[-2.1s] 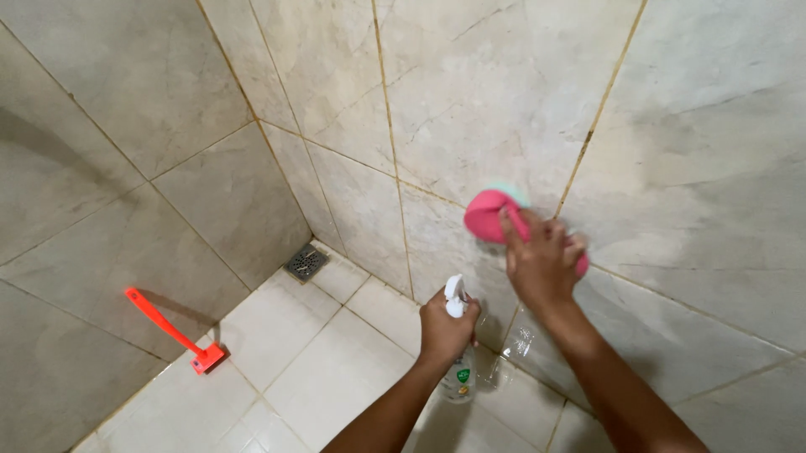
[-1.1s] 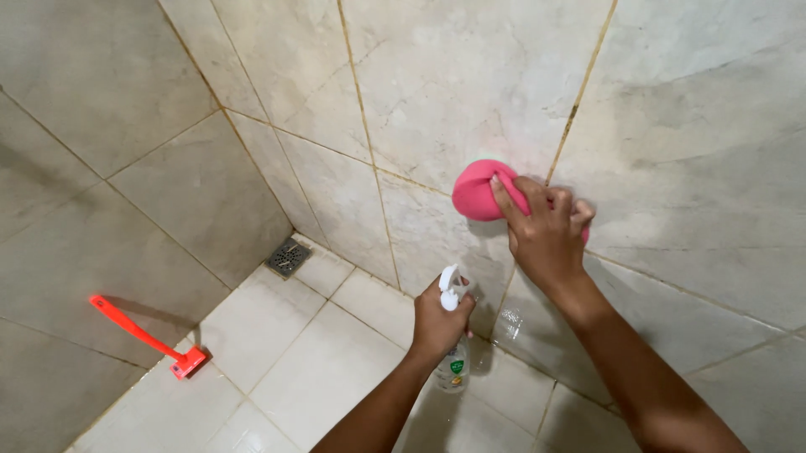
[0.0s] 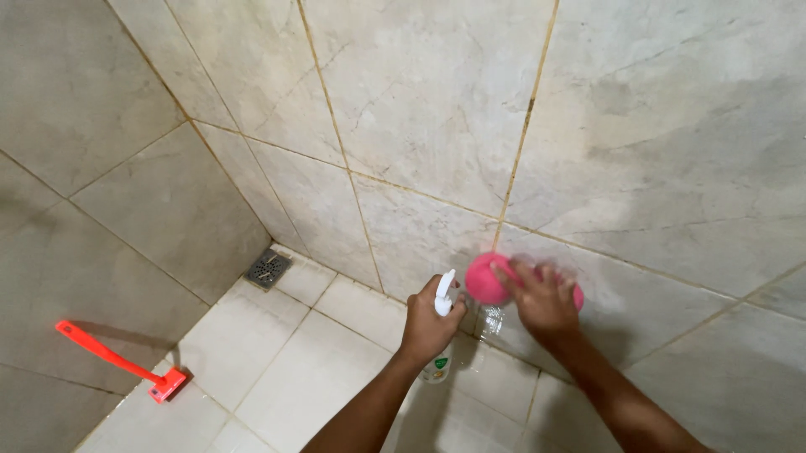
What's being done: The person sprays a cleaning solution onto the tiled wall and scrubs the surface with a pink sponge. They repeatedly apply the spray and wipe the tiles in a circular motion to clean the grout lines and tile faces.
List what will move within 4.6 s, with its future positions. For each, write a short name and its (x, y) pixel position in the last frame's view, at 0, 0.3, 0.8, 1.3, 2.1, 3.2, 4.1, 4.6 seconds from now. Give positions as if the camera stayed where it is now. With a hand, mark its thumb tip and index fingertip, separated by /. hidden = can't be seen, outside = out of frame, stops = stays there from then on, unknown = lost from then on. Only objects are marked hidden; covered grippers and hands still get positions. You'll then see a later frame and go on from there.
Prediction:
pink and mint sponge: (511, 281) (513, 193) (467, 255) (528, 264) (543, 260) (530, 315) (600, 255) (660, 351)
clear spray bottle with white trigger: (440, 331) (436, 327) (430, 334) (447, 346) (466, 371) (462, 344) (495, 348) (562, 376)
left hand: (464, 298)/(458, 289) (449, 285)/(446, 289) (449, 294)/(444, 289) (474, 315)/(473, 302) (502, 338)/(495, 324) (498, 318)/(494, 298) (533, 339)/(526, 334) (601, 372)/(602, 360)
right hand: (522, 293)/(497, 265) (515, 219)/(506, 185) (464, 271)/(440, 242) (547, 288)/(520, 252) (552, 273)/(530, 245) (517, 326)/(504, 306) (599, 274)/(600, 245) (644, 375)/(629, 334)

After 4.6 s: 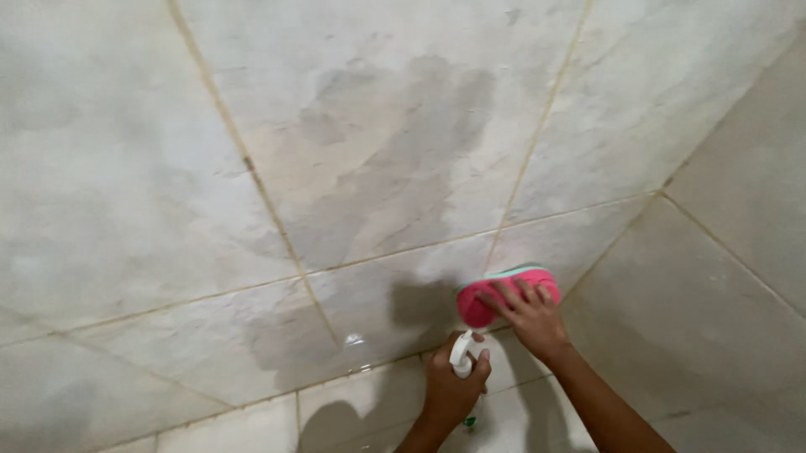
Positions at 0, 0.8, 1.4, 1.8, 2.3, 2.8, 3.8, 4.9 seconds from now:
pink and mint sponge: (508, 294) outside outside outside outside outside outside (764, 446)
clear spray bottle with white trigger: (466, 383) (603, 419) outside outside outside outside outside outside
left hand: (488, 355)/(482, 344) (651, 404)/(648, 396) outside outside outside outside outside (721, 430)/(712, 416)
right hand: (510, 319)/(483, 297) outside outside outside outside outside outside outside/(727, 411)

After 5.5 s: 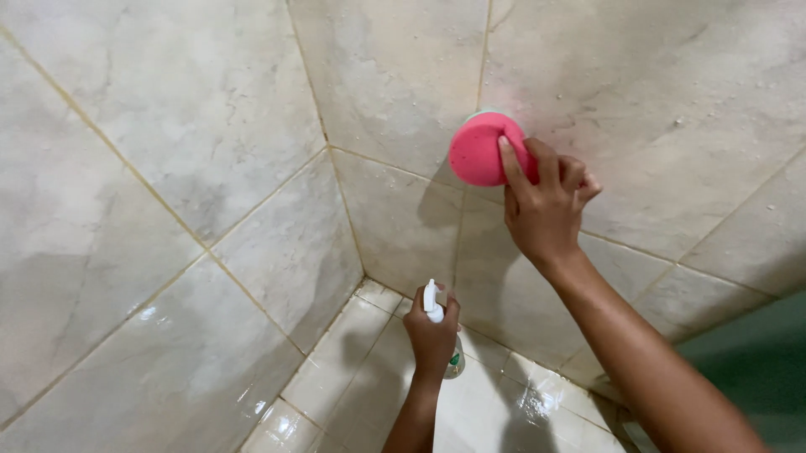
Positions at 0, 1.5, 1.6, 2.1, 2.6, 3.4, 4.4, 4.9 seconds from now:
pink and mint sponge: (504, 154) (542, 169) (561, 167) (549, 275) (589, 291) (634, 231) (596, 289) (615, 198)
clear spray bottle with white trigger: (445, 333) (461, 344) (470, 348) (476, 353) (489, 355) (529, 363) (524, 361) (506, 353)
left hand: (454, 294)/(447, 290) (481, 312)/(476, 307) (495, 317)/(490, 313) (505, 327)/(498, 320) (516, 329)/(510, 321) (560, 338)/(550, 341) (545, 332)/(539, 324) (523, 320)/(515, 312)
right hand: (512, 181)/(501, 145) (558, 194)/(540, 161) (577, 196)/(561, 159) (554, 297)/(524, 268) (602, 311)/(568, 281) (647, 257)/(623, 223) (603, 303)/(572, 275) (623, 223)/(614, 191)

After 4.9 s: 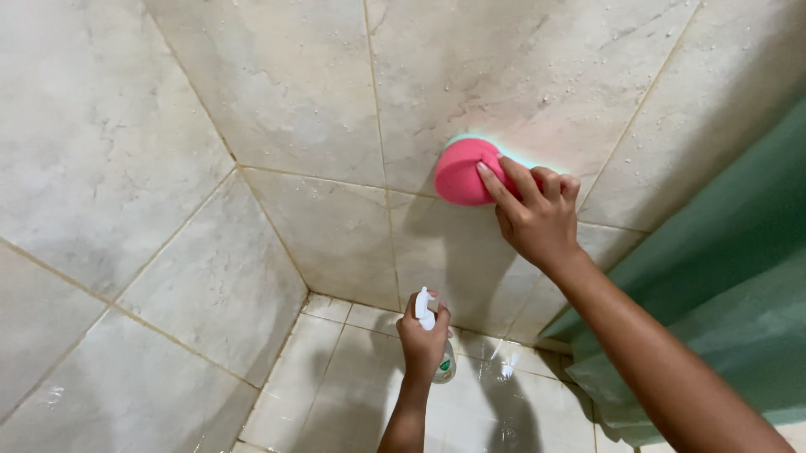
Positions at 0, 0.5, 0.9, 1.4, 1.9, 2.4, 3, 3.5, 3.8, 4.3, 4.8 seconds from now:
pink and mint sponge: (489, 174) (484, 180) (478, 188) (448, 178) (414, 221) (449, 262) (430, 169) (449, 274) (442, 239) (487, 169) (490, 298)
clear spray bottle with white trigger: (436, 338) (442, 341) (445, 345) (427, 341) (407, 342) (395, 338) (404, 339) (399, 339) (404, 338) (433, 325) (418, 340)
left hand: (445, 303)/(438, 297) (450, 304)/(443, 297) (451, 306)/(445, 301) (434, 299)/(433, 312) (413, 299)/(412, 315) (400, 299)/(400, 303) (416, 299)/(414, 315) (407, 300)/(405, 301) (412, 301)/(409, 300) (453, 297)/(444, 312) (432, 299)/(424, 305)
right hand: (502, 195)/(484, 167) (496, 209)/(479, 177) (476, 217)/(473, 182) (448, 206)/(444, 172) (416, 237)/(394, 214) (461, 278)/(425, 261) (444, 187)/(423, 164) (454, 293)/(424, 273) (458, 252)/(423, 232) (505, 192)/(485, 166) (493, 316)/(464, 300)

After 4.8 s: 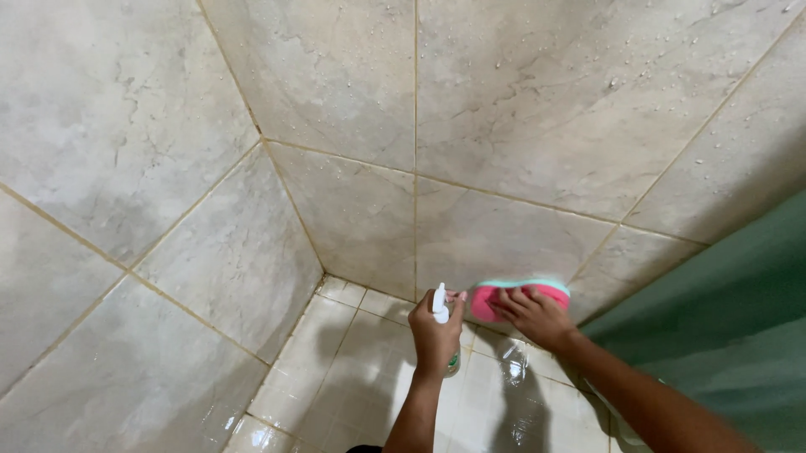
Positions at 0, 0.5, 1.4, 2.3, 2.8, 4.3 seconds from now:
pink and mint sponge: (518, 298) (497, 173) (483, 157) (475, 153) (472, 162) (360, 110)
clear spray bottle with white trigger: (446, 333) (441, 328) (436, 337) (443, 330) (406, 313) (324, 275)
left hand: (464, 294)/(454, 299) (458, 289)/(452, 289) (455, 299)/(448, 294) (462, 297)/(454, 292) (425, 279)/(418, 273) (344, 228)/(339, 245)
right hand: (518, 317)/(490, 297) (517, 186)/(492, 161) (489, 177)/(476, 143) (486, 170)/(474, 140) (486, 177)/(474, 150) (378, 137)/(355, 95)

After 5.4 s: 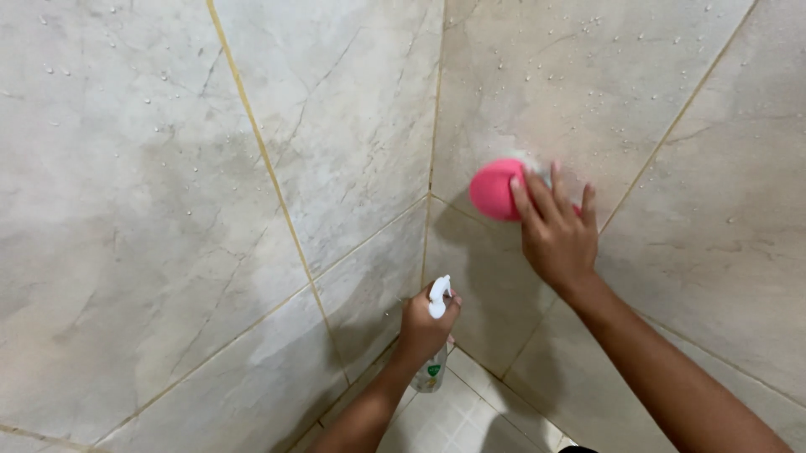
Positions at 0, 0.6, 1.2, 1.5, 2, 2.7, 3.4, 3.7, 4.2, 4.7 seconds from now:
pink and mint sponge: (516, 193) (484, 189) (486, 273) (500, 186) (472, 241) (486, 204) (456, 253) (468, 246) (459, 136) (423, 212)
clear spray bottle with white trigger: (433, 337) (431, 325) (424, 332) (417, 329) (412, 331) (415, 332) (414, 331) (408, 328) (411, 322) (397, 331)
left hand: (459, 299)/(456, 298) (449, 282)/(444, 282) (446, 288)/(441, 289) (441, 285)/(436, 291) (437, 286)/(428, 288) (439, 289)/(435, 284) (442, 293)/(434, 288) (432, 288)/(425, 281) (438, 276)/(429, 291) (419, 287)/(411, 290)
right hand: (531, 206)/(516, 177) (487, 205)/(475, 174) (493, 285)/(473, 256) (510, 210)/(503, 173) (472, 257)/(457, 228) (498, 219)/(483, 186) (453, 267)/(440, 239) (469, 261)/(455, 231) (465, 165)/(464, 115) (432, 226)/(425, 206)

